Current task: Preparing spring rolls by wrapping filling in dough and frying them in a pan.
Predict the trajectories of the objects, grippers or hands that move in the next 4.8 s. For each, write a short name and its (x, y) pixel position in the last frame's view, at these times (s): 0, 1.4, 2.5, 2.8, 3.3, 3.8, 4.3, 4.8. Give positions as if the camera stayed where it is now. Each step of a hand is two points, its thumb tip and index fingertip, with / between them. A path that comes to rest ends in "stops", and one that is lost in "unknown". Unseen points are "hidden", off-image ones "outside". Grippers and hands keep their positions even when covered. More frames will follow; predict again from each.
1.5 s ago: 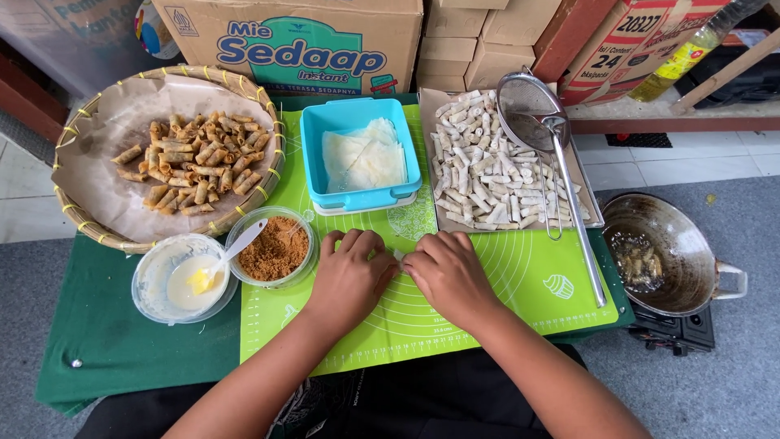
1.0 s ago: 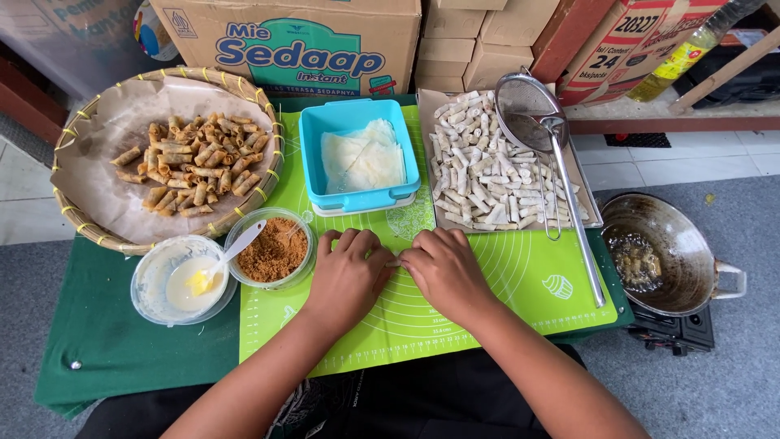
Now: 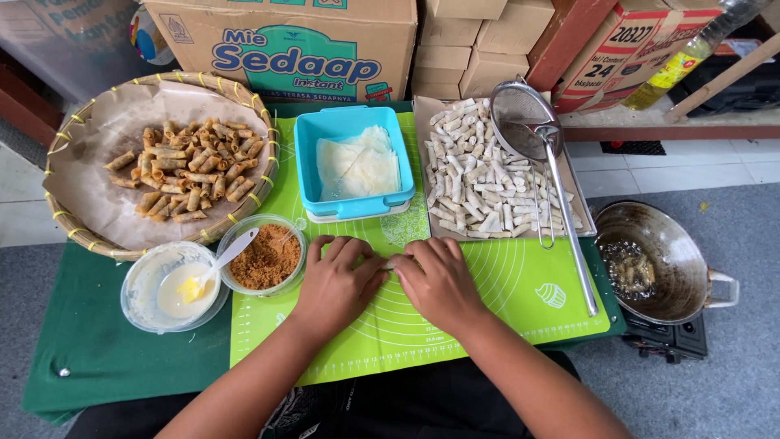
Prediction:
small uncooked spring roll: (386, 265) (389, 258) (392, 263) (407, 260) (455, 242) (513, 188) hidden hidden
left hand: (381, 272)/(379, 264) (381, 264)/(381, 259) (382, 267)/(382, 262) (388, 272)/(386, 261) (430, 281)/(421, 231) (452, 240)/(430, 217) (433, 267)/(422, 232) (356, 234)/(362, 212)
right hand: (400, 266)/(396, 264) (403, 268)/(393, 255) (401, 270)/(397, 259) (413, 267)/(408, 257) (458, 248)/(456, 241) (512, 200)/(507, 177) (481, 223)/(469, 208) (398, 231)/(390, 228)

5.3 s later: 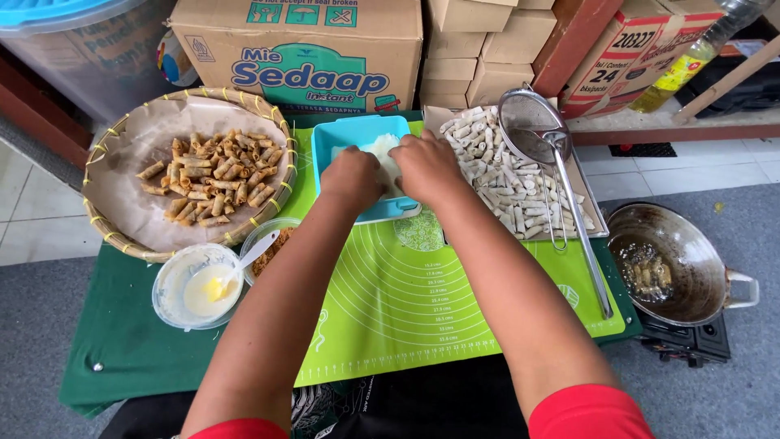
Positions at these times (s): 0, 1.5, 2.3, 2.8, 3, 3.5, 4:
thin triangular dough wrapper: (383, 159) (378, 145) (332, 103) (391, 165) (410, 221) (410, 270) (406, 274)
left hand: (378, 185)/(379, 169) (355, 133)/(354, 133) (309, 111)/(312, 114) (374, 157)/(371, 156) (398, 209)/(394, 205) (393, 275)/(398, 245) (386, 281)/(392, 251)
right hand: (399, 179)/(397, 161) (401, 170)/(398, 168) (397, 173)/(396, 167) (426, 147)/(416, 128) (436, 210)/(421, 204) (428, 258)/(426, 254) (423, 263)/(418, 259)

